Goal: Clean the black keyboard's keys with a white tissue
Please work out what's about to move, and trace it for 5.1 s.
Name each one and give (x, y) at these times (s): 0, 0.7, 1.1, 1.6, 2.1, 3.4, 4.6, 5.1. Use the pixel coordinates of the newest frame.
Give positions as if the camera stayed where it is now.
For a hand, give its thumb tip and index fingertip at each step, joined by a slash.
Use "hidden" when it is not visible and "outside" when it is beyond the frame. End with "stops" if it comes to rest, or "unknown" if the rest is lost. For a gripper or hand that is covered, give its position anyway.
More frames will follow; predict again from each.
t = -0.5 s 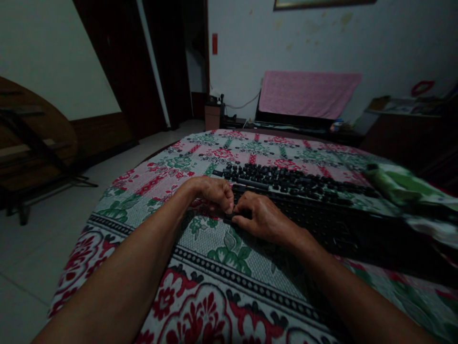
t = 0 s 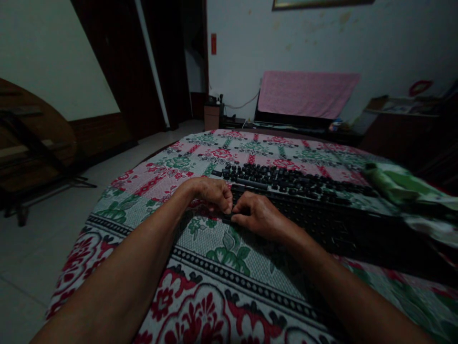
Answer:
left hand: (228, 214)/(228, 213) (231, 193)/(231, 194) (236, 186)/(239, 186) (238, 187)/(240, 188) (244, 191)/(240, 190) (243, 189)/(239, 186) (234, 188)/(235, 185) (235, 186)/(236, 185)
right hand: (235, 218)/(235, 216) (247, 209)/(241, 212) (273, 238)/(264, 219) (264, 237)/(264, 220) (264, 238)/(264, 221) (273, 238)/(267, 226) (274, 239)/(267, 231) (275, 236)/(268, 230)

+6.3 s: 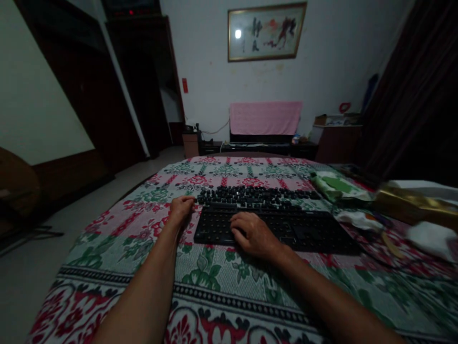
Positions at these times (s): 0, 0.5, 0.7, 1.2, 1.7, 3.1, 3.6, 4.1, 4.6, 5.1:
small black keycap: hidden (201, 200) (201, 201) (210, 199) (221, 207) (208, 232) (207, 235) stops
left hand: (194, 201)/(194, 198) (199, 202)/(201, 199) (199, 203)/(201, 201) (210, 200)/(211, 200) (220, 211)/(222, 208) (215, 212)/(217, 212) (214, 212)/(217, 211) (215, 213)/(217, 211) (214, 209)/(215, 209) (214, 209)/(214, 209)
right hand: (235, 231)/(231, 231) (236, 225)/(232, 226) (236, 225)/(232, 225) (234, 214)/(228, 212) (220, 205)/(220, 208) (214, 232)/(208, 233) (212, 237)/(208, 239) stops

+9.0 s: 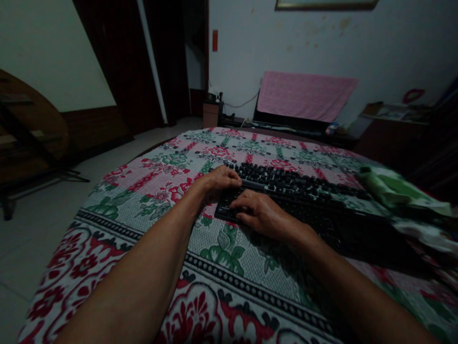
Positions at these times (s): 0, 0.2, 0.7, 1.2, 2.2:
small black keycap: (231, 213) (230, 213) (231, 213) (231, 213) (250, 186)
right hand: (241, 214)/(229, 210) (239, 216)/(227, 211) (239, 217)/(227, 212) (239, 216)/(227, 211) (255, 192)/(252, 184)

